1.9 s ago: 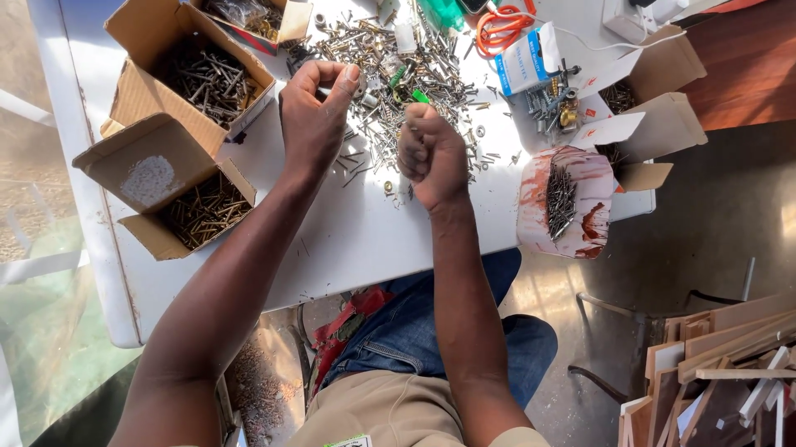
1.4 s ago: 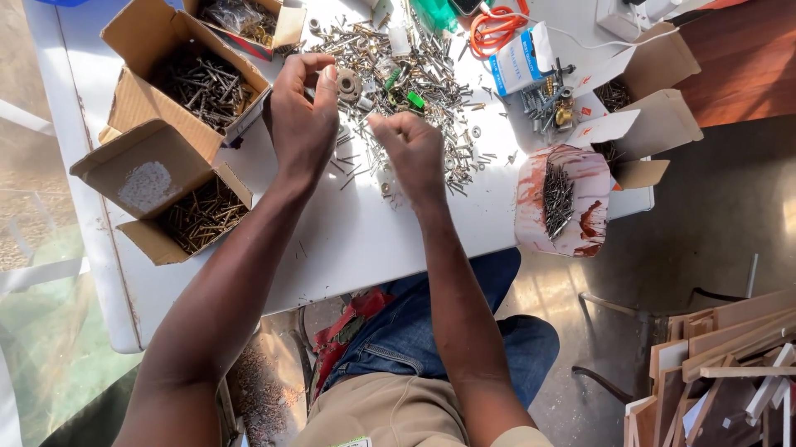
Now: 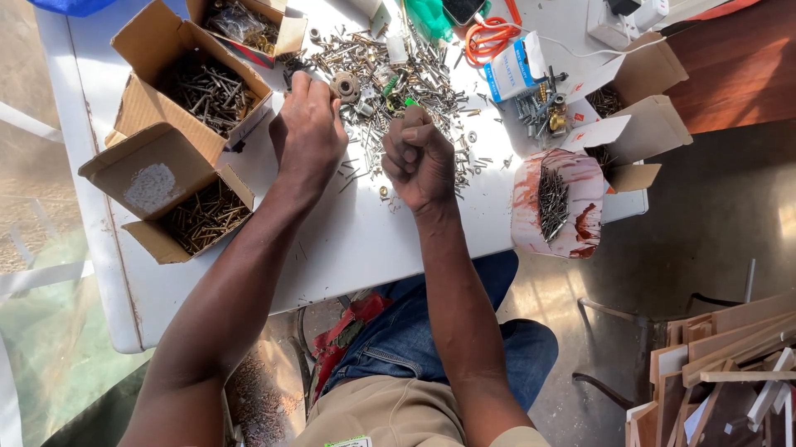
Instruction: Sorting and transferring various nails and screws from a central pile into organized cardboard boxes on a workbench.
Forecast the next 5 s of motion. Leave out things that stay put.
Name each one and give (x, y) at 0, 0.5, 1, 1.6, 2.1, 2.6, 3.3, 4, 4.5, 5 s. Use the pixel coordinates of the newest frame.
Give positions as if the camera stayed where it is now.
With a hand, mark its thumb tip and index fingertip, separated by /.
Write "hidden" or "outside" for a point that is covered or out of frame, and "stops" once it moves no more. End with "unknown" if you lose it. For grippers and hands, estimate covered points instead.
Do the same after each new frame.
handful of small dark screws: hidden hidden hidden hidden hidden hidden hidden (428, 135) (401, 148) (350, 137)
left hand: (336, 101)/(335, 105) (327, 120)/(338, 116) (321, 113)/(333, 112) (336, 114)/(341, 115) (317, 76)/(320, 78) (321, 74)/(325, 75) (349, 116)/(339, 117) (358, 121)/(354, 126) (373, 92)/(383, 79) (345, 105)/(355, 120)
right hand: (403, 135)/(422, 144) (365, 120)/(372, 133) (366, 119)/(362, 110) (373, 104)/(385, 131) (354, 130)/(348, 125) (406, 113)/(402, 111) (361, 117)/(363, 112) (444, 108)/(427, 114) (423, 99)/(395, 115) (354, 117)/(322, 120)

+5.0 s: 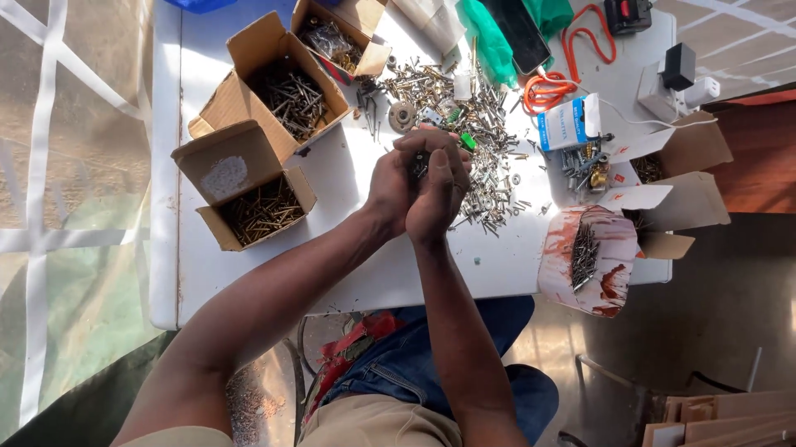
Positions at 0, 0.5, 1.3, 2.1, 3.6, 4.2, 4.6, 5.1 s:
handful of small dark screws: (420, 164) hidden hidden (405, 154) stops
left hand: (416, 132)/(422, 147) (410, 134)/(406, 174) (382, 92)/(404, 122) (412, 120)/(435, 120) (399, 115)/(440, 119) (393, 113)/(427, 125) (405, 122)/(428, 128) (401, 117)/(429, 130)
right hand: (440, 150)/(404, 146) (358, 98)/(383, 70) (443, 117)/(445, 111) (456, 178)/(454, 178) (478, 166)/(474, 159) (472, 175)/(470, 162) (463, 173)/(465, 176) (474, 175)/(475, 171)

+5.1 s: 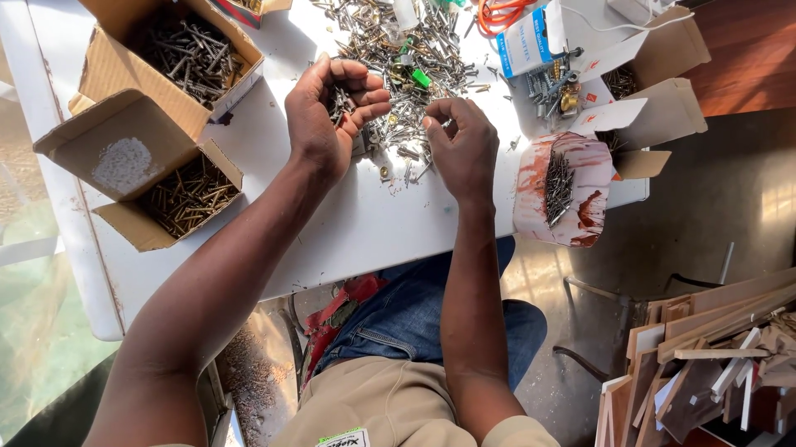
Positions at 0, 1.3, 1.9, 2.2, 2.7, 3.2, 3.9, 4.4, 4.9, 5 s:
handful of small dark screws: (340, 103) (336, 96) (340, 98) (341, 101) (329, 94) stops
left hand: (327, 63)/(363, 75) (306, 47)/(359, 55) (318, 53)/(367, 59) (321, 59)/(370, 63) (306, 50)/(356, 53) (309, 50)/(352, 70) (305, 44)/(338, 73) stops
right hand: (428, 122)/(428, 117) (415, 120)/(414, 96) (422, 108)/(421, 106) (416, 87)/(414, 83) (409, 94)/(409, 99) (422, 112)/(419, 107) (412, 124)/(411, 126) (402, 80)/(403, 87) (396, 95)/(393, 96) (414, 98)/(415, 98)

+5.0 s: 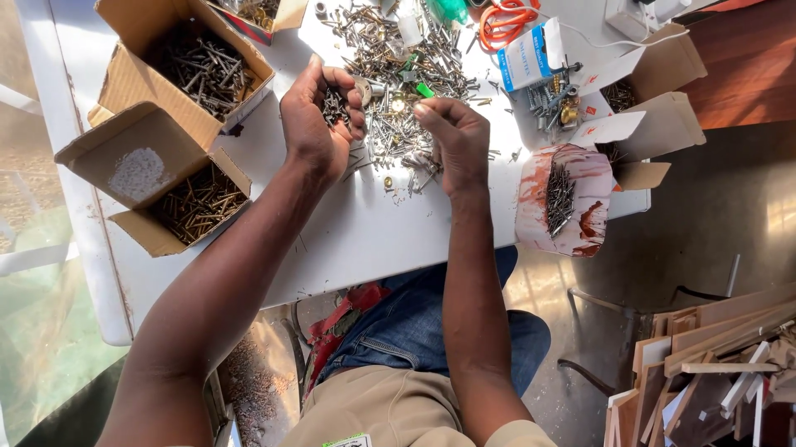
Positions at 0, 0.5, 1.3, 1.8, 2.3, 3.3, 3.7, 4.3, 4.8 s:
handful of small dark screws: (333, 107) (339, 107) (342, 108) (343, 109) (359, 118) (343, 111) (343, 108) (337, 105) (331, 101)
left hand: (315, 58)/(348, 87) (321, 59)/(351, 87) (323, 59)/(355, 88) (324, 61)/(358, 90) (340, 72)/(390, 86) (330, 64)/(365, 86) (328, 58)/(353, 85) (316, 53)/(348, 84) (305, 53)/(339, 80)
right hand: (418, 110)/(420, 110) (509, 144)/(498, 157) (438, 149)/(430, 146) (420, 126)/(421, 115) (429, 115)/(416, 103) (405, 46)/(401, 11) (441, 171)/(438, 169) (431, 152)/(434, 150) (391, 118)/(395, 110)

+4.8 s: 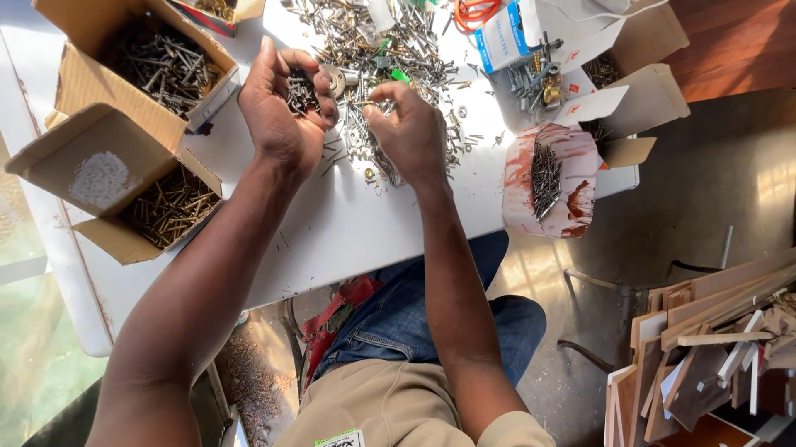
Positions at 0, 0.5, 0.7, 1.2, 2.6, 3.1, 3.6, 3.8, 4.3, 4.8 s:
handful of small dark screws: (301, 93) (303, 94) (305, 96) (315, 99) (323, 102) (361, 113) (395, 123) (372, 128) (327, 152) (390, 145)
left hand: (269, 43)/(307, 70) (271, 42)/(310, 71) (272, 45)/(315, 74) (285, 51)/(317, 76) (280, 53)/(341, 72) (369, 128)/(412, 117) (288, 71)/(340, 80) (327, 82)/(349, 106) (320, 90)/(340, 95) (343, 77)/(348, 120)
right hand: (369, 108)/(372, 99) (420, 103)/(394, 100) (473, 105)/(402, 85) (446, 158)/(442, 125) (427, 134)/(414, 107) (385, 109)/(368, 105) (428, 95)/(394, 79) (430, 99)/(367, 67) (402, 113)/(307, 75) (443, 121)/(396, 68)

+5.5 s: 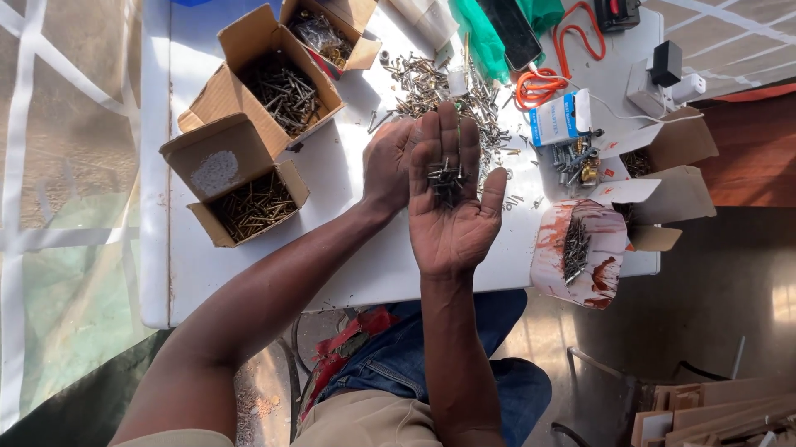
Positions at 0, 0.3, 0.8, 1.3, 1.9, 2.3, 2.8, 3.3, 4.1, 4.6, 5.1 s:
left hand: (424, 119)/(417, 153) (421, 123)/(415, 156) (422, 123)/(416, 155) (438, 139)/(432, 155) (405, 141)/(405, 156) (427, 132)/(426, 161) (423, 117)/(420, 154) stops
right hand: (501, 168)/(472, 121) (498, 170)/(467, 121) (500, 170)/(468, 121) (486, 172)/(452, 134) (506, 175)/(445, 136) (497, 175)/(451, 136) (498, 176)/(448, 133) (498, 176)/(446, 134) (498, 176)/(447, 134) stops

